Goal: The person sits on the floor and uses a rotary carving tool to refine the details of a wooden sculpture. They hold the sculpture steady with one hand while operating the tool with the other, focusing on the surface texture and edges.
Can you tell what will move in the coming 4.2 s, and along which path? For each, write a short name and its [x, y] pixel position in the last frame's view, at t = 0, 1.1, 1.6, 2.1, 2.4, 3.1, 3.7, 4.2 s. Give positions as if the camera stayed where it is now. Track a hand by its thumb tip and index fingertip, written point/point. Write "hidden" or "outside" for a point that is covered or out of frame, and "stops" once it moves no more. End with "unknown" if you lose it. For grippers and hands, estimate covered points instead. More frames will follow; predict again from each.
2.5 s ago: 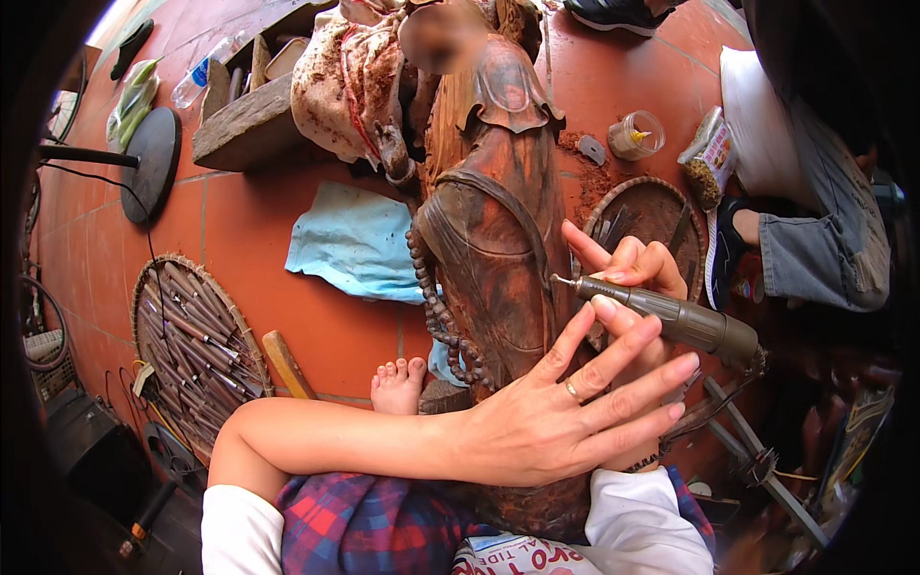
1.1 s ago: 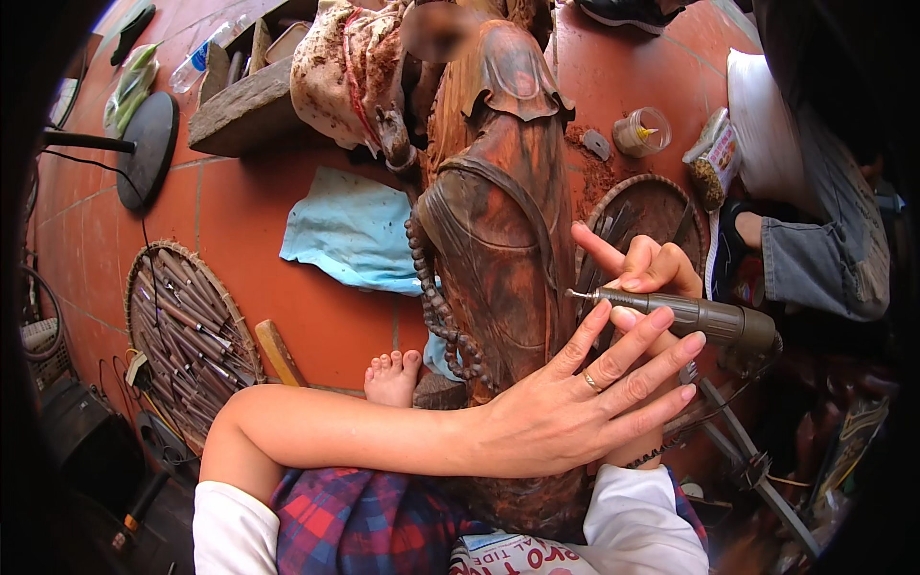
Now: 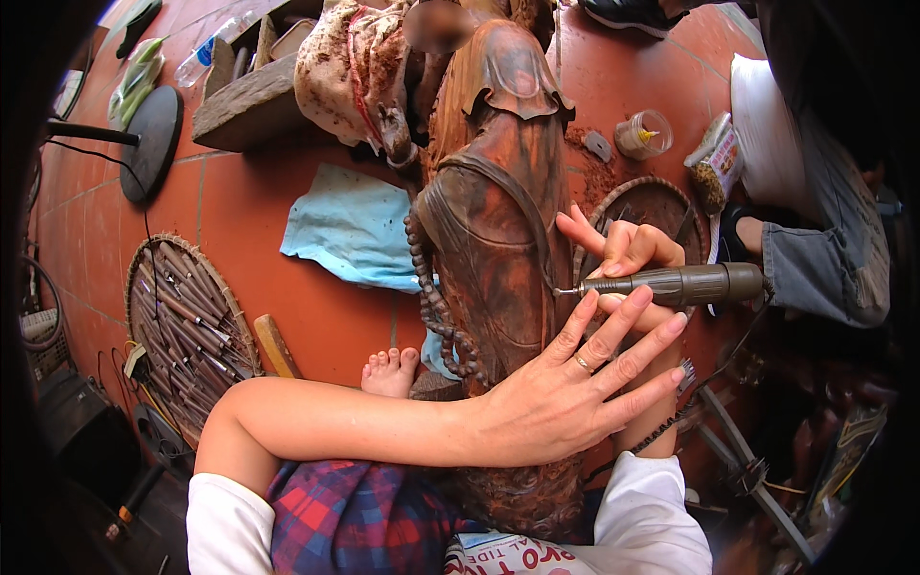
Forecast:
olive-green rotary carving tool: [671, 286] [674, 285] [677, 284] [675, 287] [671, 282] [662, 279] [695, 287] [714, 363]
right hand: [594, 286]/[624, 274] [598, 295]/[615, 275] [595, 298]/[618, 281] [602, 302]/[616, 284] [605, 297]/[615, 275] [593, 290]/[617, 270] [652, 282]/[663, 267] [679, 337]/[694, 335]

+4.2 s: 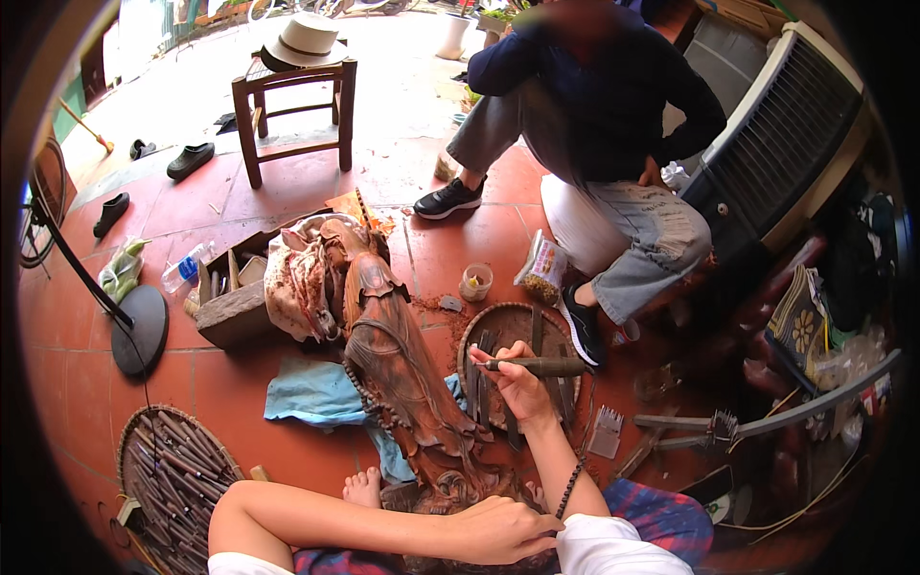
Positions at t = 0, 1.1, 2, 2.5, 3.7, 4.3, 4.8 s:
olive-green rotary carving tool: [538, 367] [479, 350] [477, 342] stops
left hand: [554, 544]/[560, 527] [502, 436]/[517, 389] [491, 421]/[505, 375] [481, 415]/[494, 365] [483, 417]/[502, 372] stops
right hand: [502, 365]/[512, 360] [450, 368]/[462, 354] [435, 357]/[449, 347] [430, 350]/[447, 341] [435, 356]/[452, 350] stops

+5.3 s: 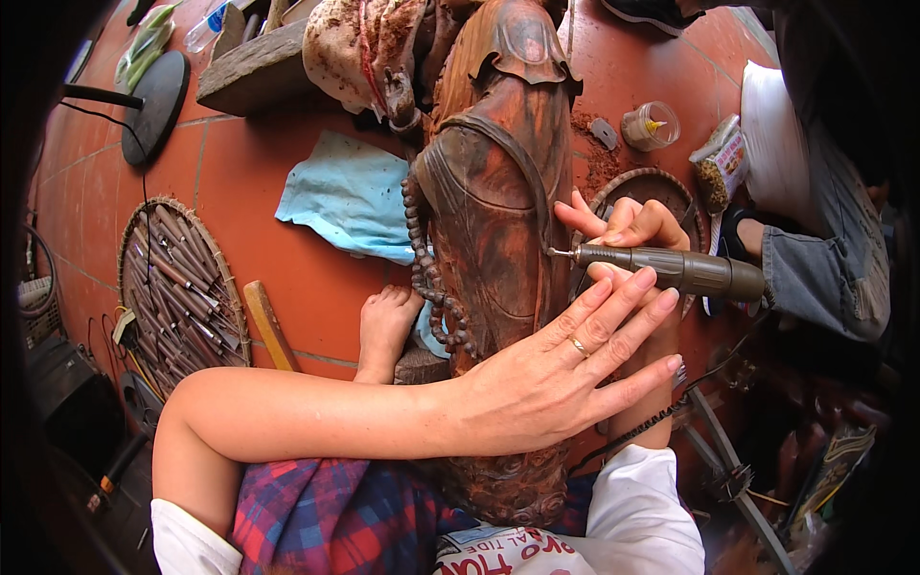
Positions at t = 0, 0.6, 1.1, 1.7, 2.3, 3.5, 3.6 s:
right hand: [590, 263]/[621, 249] [593, 263]/[624, 254] [603, 264]/[628, 256] [597, 273]/[624, 259] [594, 282]/[622, 264] [592, 260]/[621, 240] [591, 257]/[621, 238]

